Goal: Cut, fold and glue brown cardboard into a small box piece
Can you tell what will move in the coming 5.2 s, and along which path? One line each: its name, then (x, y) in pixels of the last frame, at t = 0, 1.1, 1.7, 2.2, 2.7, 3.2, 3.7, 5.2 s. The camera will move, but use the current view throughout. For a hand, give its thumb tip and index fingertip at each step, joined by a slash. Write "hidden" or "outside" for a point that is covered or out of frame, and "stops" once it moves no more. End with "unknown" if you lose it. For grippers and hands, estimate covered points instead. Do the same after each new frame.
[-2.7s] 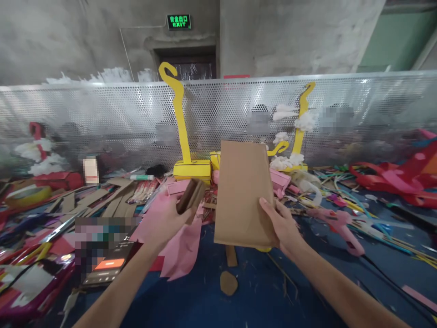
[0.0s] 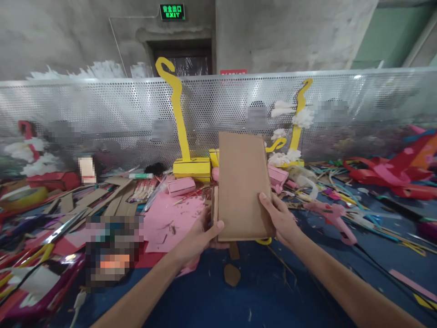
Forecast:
large brown cardboard sheet: (244, 187) (231, 183) (213, 176) (210, 177) (206, 172) (198, 171) (211, 173) (214, 182)
scissors with yellow and red handles: (263, 241) (263, 241) (256, 224) (269, 219) (275, 247) (267, 242) (251, 233) (240, 237)
small folded brown cardboard box: (216, 216) (209, 222) (212, 217) (212, 215) (215, 219) (211, 215) (208, 212) (211, 219)
left hand: (223, 220)/(219, 200) (217, 214)/(216, 204) (203, 203)/(210, 197) (200, 202)/(209, 197) (207, 205)/(208, 198) (207, 205)/(203, 200) (211, 208)/(209, 204) (212, 206)/(210, 224)
right hand: (261, 195)/(256, 191) (261, 197)/(256, 196) (263, 227)/(260, 213) (277, 219)/(270, 207) (268, 248)/(272, 241) (261, 251)/(271, 249) (242, 236)/(255, 237) (256, 259)/(240, 255)

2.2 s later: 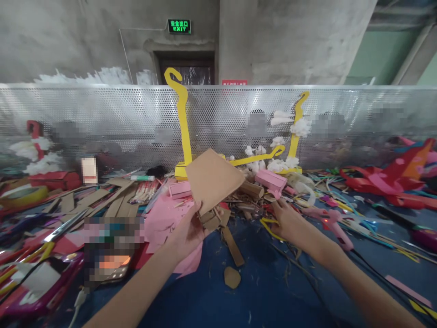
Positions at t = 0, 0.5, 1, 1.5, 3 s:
large brown cardboard sheet: (212, 179) (209, 175) (201, 174) (213, 176) (217, 184)
scissors with yellow and red handles: (269, 220) (275, 244) (269, 239) (254, 229) (243, 235)
left hand: (203, 204)/(211, 199) (210, 206)/(210, 200) (209, 206)/(205, 202) (214, 209)/(211, 206) (215, 207)/(212, 225)
right hand: (276, 223)/(269, 212) (268, 250)/(271, 244) (262, 252)/(271, 252) (243, 237)/(255, 240) (257, 259)/(241, 256)

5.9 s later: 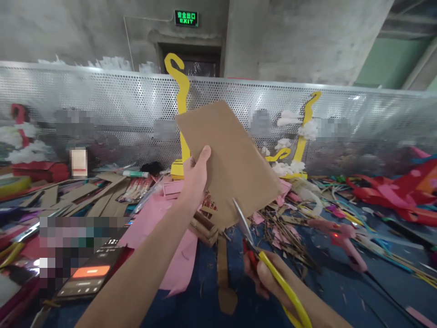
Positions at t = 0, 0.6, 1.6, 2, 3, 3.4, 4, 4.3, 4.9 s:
large brown cardboard sheet: (229, 162) (231, 160) (231, 161) (228, 159) (232, 153) (232, 157) (222, 153) (227, 152) (233, 167)
scissors with yellow and red handles: (255, 251) (259, 256) (255, 245) (254, 245) (254, 248) (254, 249) (248, 240) (252, 243) (248, 246)
right hand: (256, 265)/(253, 277) (243, 269)/(257, 278) (238, 251)/(254, 265) (237, 249)/(253, 262) unknown

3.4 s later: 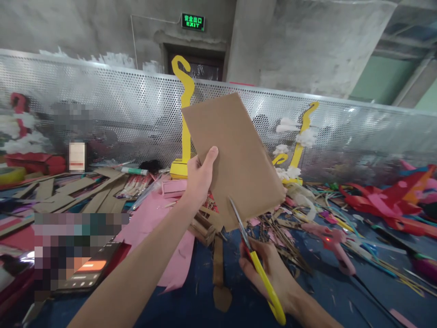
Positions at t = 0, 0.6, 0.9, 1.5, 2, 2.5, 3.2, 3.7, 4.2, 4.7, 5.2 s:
large brown cardboard sheet: (234, 159) (224, 155) (230, 153) (234, 169) (229, 170) (229, 174) (237, 169) (236, 168) (234, 169) (231, 169) (226, 166)
scissors with yellow and red handles: (250, 249) (245, 240) (249, 243) (245, 245) (242, 243) (247, 244) (250, 244) (248, 244) (246, 245) (250, 245) (251, 239)
left hand: (218, 148)/(219, 152) (214, 147)/(216, 151) (219, 147)/(220, 152) (218, 152)/(219, 154) (217, 152)/(218, 156) (216, 156)/(217, 157) (224, 151)/(224, 161) (225, 152)/(227, 159) (222, 152)/(224, 161) (219, 153)/(221, 154) (215, 150)/(216, 157)
right hand: (240, 264)/(244, 263) (235, 250)/(247, 250) (238, 256)/(242, 257) (246, 271)/(234, 262) (236, 270)/(230, 263) (240, 259)/(242, 276) (248, 255)/(238, 261) (241, 249)/(239, 266) (233, 266)/(227, 251) (235, 255)/(232, 262) (250, 263)/(234, 239)

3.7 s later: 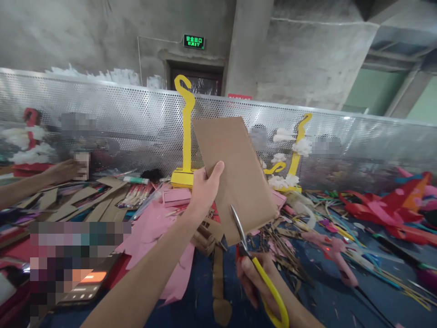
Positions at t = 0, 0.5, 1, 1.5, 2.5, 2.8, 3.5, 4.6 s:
large brown cardboard sheet: (234, 178) (232, 179) (230, 179) (225, 176) (225, 173) (226, 169) (230, 158) (230, 159)
scissors with yellow and red handles: (248, 253) (246, 254) (250, 254) (250, 248) (243, 247) (241, 246) (243, 247) (247, 247)
left hand: (224, 162)/(226, 169) (221, 163)/(223, 171) (218, 164)/(220, 164) (214, 161)/(216, 167) (215, 156)/(215, 163) unknown
right hand: (241, 259)/(239, 277) (233, 276)/(227, 261) (234, 265)/(232, 273) (249, 273)/(233, 248) unknown

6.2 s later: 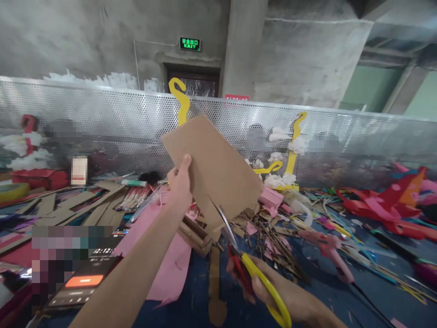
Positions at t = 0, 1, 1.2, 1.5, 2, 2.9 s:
large brown cardboard sheet: (213, 171) (212, 162) (218, 167) (227, 174) (228, 187) (227, 187)
left hand: (189, 155)/(190, 161) (200, 154)/(197, 170) unknown
right hand: (254, 280)/(230, 276) (253, 270)/(240, 287) (250, 268)/(237, 287) (248, 260)/(230, 281) (245, 258)/(228, 279) (236, 259)/(227, 278)

